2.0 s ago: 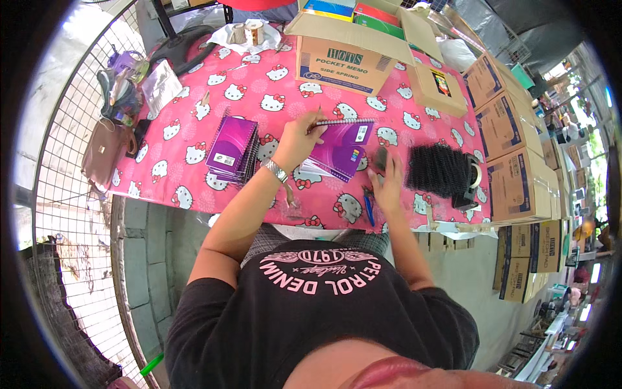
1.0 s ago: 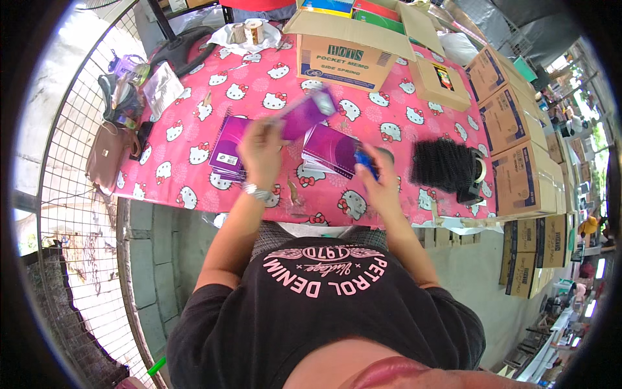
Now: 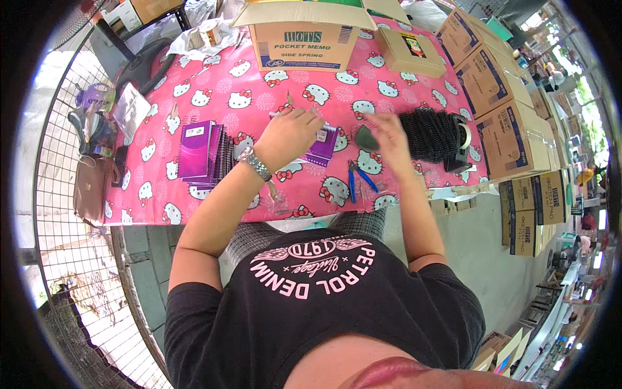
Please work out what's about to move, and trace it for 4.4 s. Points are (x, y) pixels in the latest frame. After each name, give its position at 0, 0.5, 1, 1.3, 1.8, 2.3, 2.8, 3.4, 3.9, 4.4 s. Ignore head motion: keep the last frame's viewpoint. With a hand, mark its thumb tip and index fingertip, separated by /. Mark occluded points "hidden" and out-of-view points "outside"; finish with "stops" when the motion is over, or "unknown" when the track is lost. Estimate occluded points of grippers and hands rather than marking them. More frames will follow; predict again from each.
blue-handled pliers: (359, 178) (359, 178) (359, 178) (359, 178) (359, 178) (359, 178) (359, 178) (359, 178) (359, 178) (319, 140)
dark green rubber pad: (365, 138) (365, 138) (365, 138) (363, 134) (349, 127) (352, 120) (336, 107) (329, 103) (349, 125) (346, 123)
purple notebook: (313, 130) (304, 131) (304, 132) (310, 131) (314, 128) (318, 132) (313, 133) (316, 131) (315, 117) (313, 116)
black spiral coil: hidden (349, 135) (349, 137) (350, 139) (350, 142) (345, 135) (322, 121) (322, 115) (314, 99) (313, 102)
left hand: (311, 134)/(318, 125) (320, 139)/(321, 127) (323, 151)/(326, 139) (324, 146)/(322, 134) (332, 145)/(323, 126) (325, 136)/(319, 116) (312, 129)/(306, 116) (315, 122)/(307, 107) (297, 105)/(295, 103) (293, 113)/(291, 108)
right hand: (373, 129)/(369, 114) (346, 141)/(340, 131) (338, 146)/(339, 130) (357, 135)/(377, 130) (350, 130)/(338, 125) (365, 121)/(344, 115) (344, 102)/(320, 103) (328, 106)/(317, 102) (344, 142)/(358, 119) (322, 151)/(327, 125)

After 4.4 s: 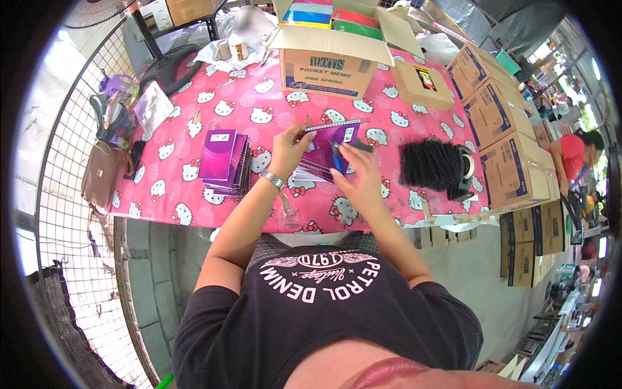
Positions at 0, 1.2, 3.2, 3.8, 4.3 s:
blue-handled pliers: (337, 159) (366, 197) stops
purple notebook: (330, 138) (220, 154) stops
black spiral coil: hidden hidden (374, 166) (359, 160) (357, 156)
left hand: (312, 133)/(311, 129) (315, 166)/(320, 154) (350, 164)/(351, 154) (343, 162)/(335, 147) (347, 158)/(339, 141)
right hand: (337, 170)/(343, 147) (403, 151)/(404, 152) (368, 134)/(372, 133) (372, 147)/(363, 138) (366, 147)/(365, 136)

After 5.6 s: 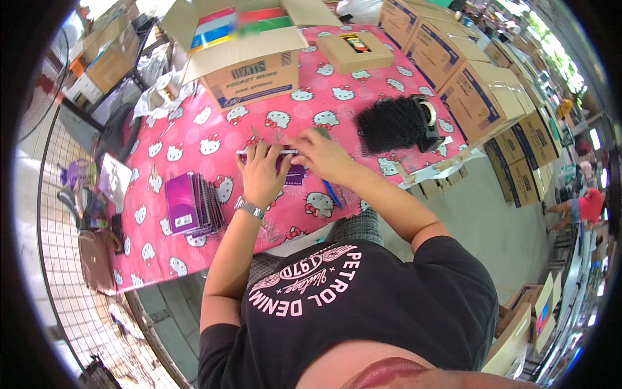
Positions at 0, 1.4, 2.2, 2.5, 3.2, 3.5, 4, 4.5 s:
blue-handled pliers: (332, 193) (332, 193) (332, 193) (332, 193) (332, 193) (329, 183) (303, 168) (282, 175)
dark green rubber pad: (323, 134) (300, 142) (289, 135) (286, 132) (327, 128) (324, 140) stops
purple notebook: (272, 157) (278, 160) (280, 160) (278, 162) (293, 149) (283, 146) (282, 142) (276, 144)
black spiral coil: hidden (288, 157) (281, 152) (282, 150) (290, 138) (277, 136) (275, 136) (269, 136)
left hand: (287, 159)/(279, 149) (285, 166)/(275, 154) (270, 159)/(268, 148) (263, 156)/(260, 144) (272, 143)/(268, 136) (261, 148)/(258, 145) (268, 149)/(256, 148) (259, 147)/(252, 148)
right hand: (301, 157)/(296, 145) (299, 152)/(284, 147) (284, 149)/(277, 145) (280, 145)/(274, 143) (314, 142)/(320, 126) (329, 189)/(339, 166) (298, 192)/(305, 158) (281, 192)/(282, 159)

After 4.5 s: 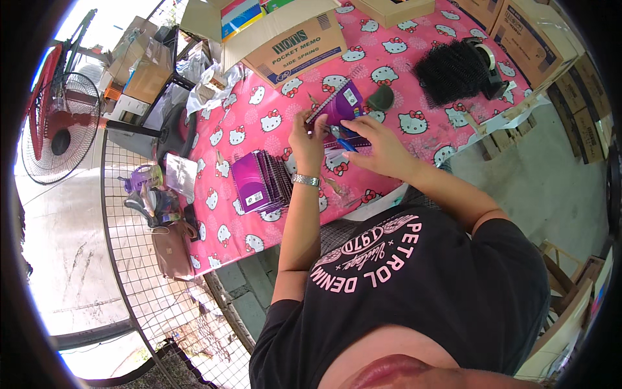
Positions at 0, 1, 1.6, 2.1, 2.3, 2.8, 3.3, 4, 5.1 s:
blue-handled pliers: (343, 139) (381, 119) (429, 137) stops
purple notebook: (336, 108) (259, 136) (247, 182) stops
purple notebook: hidden (338, 127) (338, 127) (333, 127) (326, 128) (331, 125) (317, 125) (321, 127) (330, 132)
black spiral coil: hidden hidden hidden hidden hidden (358, 107) (348, 108) (346, 118) hidden
left hand: (319, 114)/(313, 117) (245, 160)/(238, 157) (316, 144)/(309, 130) (344, 144)/(346, 132) (340, 143)/(342, 133) (329, 132)/(331, 122) (332, 122)/(326, 110) (339, 127)/(337, 116) (335, 133)/(332, 124)
right hand: (350, 156)/(345, 122) (376, 130)/(373, 108) (416, 80)/(417, 77) (414, 71)/(411, 60) (383, 90)/(375, 79) (365, 112)/(357, 102) (351, 111)/(344, 99) (354, 116)/(345, 112) (338, 123)/(332, 110)

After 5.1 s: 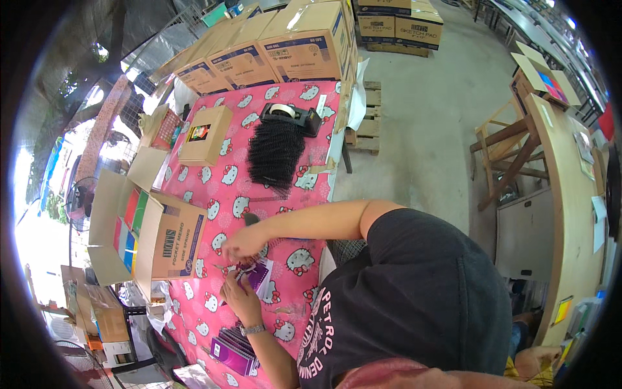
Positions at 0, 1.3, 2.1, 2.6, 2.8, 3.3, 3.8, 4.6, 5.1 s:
blue-handled pliers: (270, 250) (270, 250) (270, 250) (270, 250) (270, 250) (290, 232) (230, 303) (268, 261) (268, 261)
dark green rubber pad: (252, 220) (239, 250) (223, 262) (213, 269) (213, 271) (270, 205) stops
purple notebook: (241, 278) (241, 271) (244, 269) (244, 273) (244, 272) (232, 271) (232, 265) (230, 356) (225, 350)
black spiral coil: hidden (245, 258) (237, 261) (234, 268) (234, 267) (224, 264) (225, 265) hidden hidden
left hand: (244, 277)/(237, 273) (254, 261)/(234, 260) (238, 274)/(228, 272) (236, 274)/(222, 273) (235, 273)/(223, 274) (226, 288)/(227, 286) (232, 288)/(228, 287) (212, 344)/(206, 338) (259, 290)/(248, 277)
right hand: (241, 268)/(232, 260) (247, 249)/(244, 247) (236, 254)/(232, 254) (228, 259)/(227, 260) (227, 261)/(225, 261) (303, 233)/(290, 220) (258, 293)/(234, 282) (280, 214)/(275, 206) (262, 174)/(260, 169)

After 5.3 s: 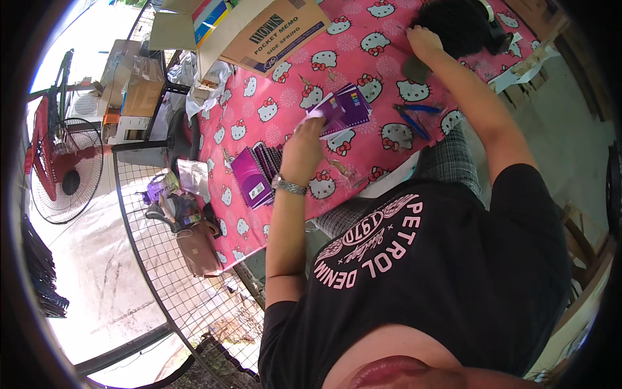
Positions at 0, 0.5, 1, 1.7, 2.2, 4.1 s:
dark green rubber pad: (416, 69) (416, 69) (416, 69) (416, 69) (416, 69) (324, 102)
black spiral coil: hidden hidden (351, 104) (347, 109) hidden (329, 110)
left hand: (315, 136)/(319, 118) (339, 117)/(321, 109) (351, 110)/(329, 110) (347, 112)/(331, 106) (342, 121)/(334, 108) (334, 118)/(316, 109)
right hand: (413, 34)/(413, 32) (399, 34)/(396, 27) (355, 106)/(345, 99) (354, 108)/(342, 104) (347, 111)/(335, 97) (337, 102)/(323, 99)

